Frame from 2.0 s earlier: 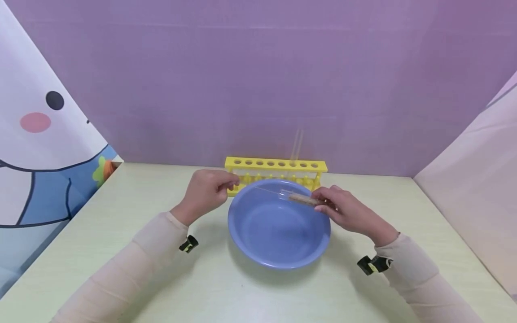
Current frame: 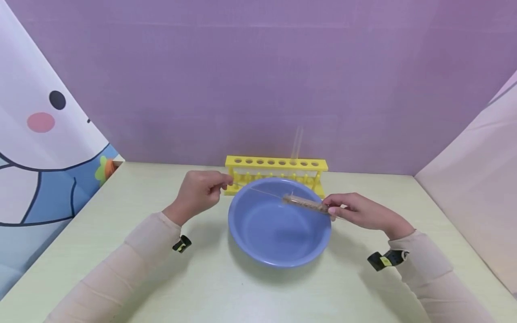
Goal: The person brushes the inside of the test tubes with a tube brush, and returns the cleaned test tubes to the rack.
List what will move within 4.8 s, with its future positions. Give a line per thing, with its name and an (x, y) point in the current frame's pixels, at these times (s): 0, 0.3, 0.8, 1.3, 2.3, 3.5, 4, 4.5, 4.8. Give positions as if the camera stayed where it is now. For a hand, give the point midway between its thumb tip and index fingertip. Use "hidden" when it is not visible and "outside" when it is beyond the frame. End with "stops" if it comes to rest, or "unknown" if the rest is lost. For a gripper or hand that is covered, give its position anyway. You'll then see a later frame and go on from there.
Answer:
wire tube brush with brown bristles: (278, 197) (277, 196) (275, 197) (272, 198) (266, 196) (250, 192) (241, 194) (244, 207) (245, 210)
clear glass test tube: (334, 212) (336, 214) (340, 216) (341, 219) (346, 224) (355, 223) (357, 220) (346, 196) (342, 180)
left hand: (222, 183) (221, 183) (218, 183) (215, 183) (207, 180) (189, 174) (183, 177) (190, 187) (193, 189)
right hand: (323, 213) (328, 215) (332, 219) (333, 220) (337, 223) (351, 227) (354, 221) (343, 195) (341, 176)

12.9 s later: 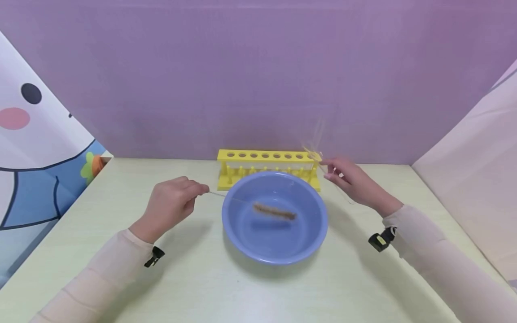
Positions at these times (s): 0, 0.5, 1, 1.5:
wire tube brush with brown bristles: (250, 205) (243, 195) (234, 182) (233, 177)
clear glass test tube: (328, 173) (331, 183) (332, 197) (330, 199)
left hand: (195, 191) (187, 180) (174, 164) (164, 159)
right hand: (322, 171) (327, 184) (324, 196) (322, 201)

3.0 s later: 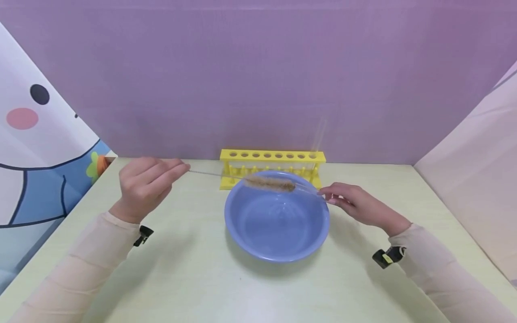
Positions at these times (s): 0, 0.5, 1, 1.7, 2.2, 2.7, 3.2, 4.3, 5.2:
wire tube brush with brown bristles: (241, 179) (241, 180) (248, 185) (255, 183) (258, 183) (262, 185) (263, 188) (269, 193) (278, 193)
clear glass test tube: (330, 197) (330, 197) (325, 201) (323, 196) (321, 195) (319, 195) (318, 195) (314, 196) (313, 196)
left hand: (179, 164) (186, 166) (195, 169) (197, 170) (198, 173) (201, 180) (205, 185) (219, 192) (230, 196)
right hand: (322, 200) (322, 199) (319, 203) (319, 198) (318, 198) (315, 200) (312, 199) (308, 200) (305, 198)

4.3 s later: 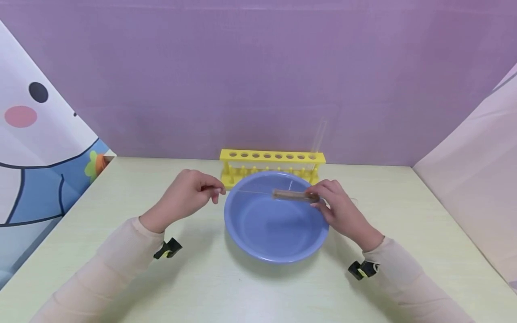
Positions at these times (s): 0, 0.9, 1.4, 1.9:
wire tube brush with brown bristles: (269, 194) (278, 194) (284, 194) (290, 196)
left hand: (218, 192) (229, 196) (236, 197) (241, 197)

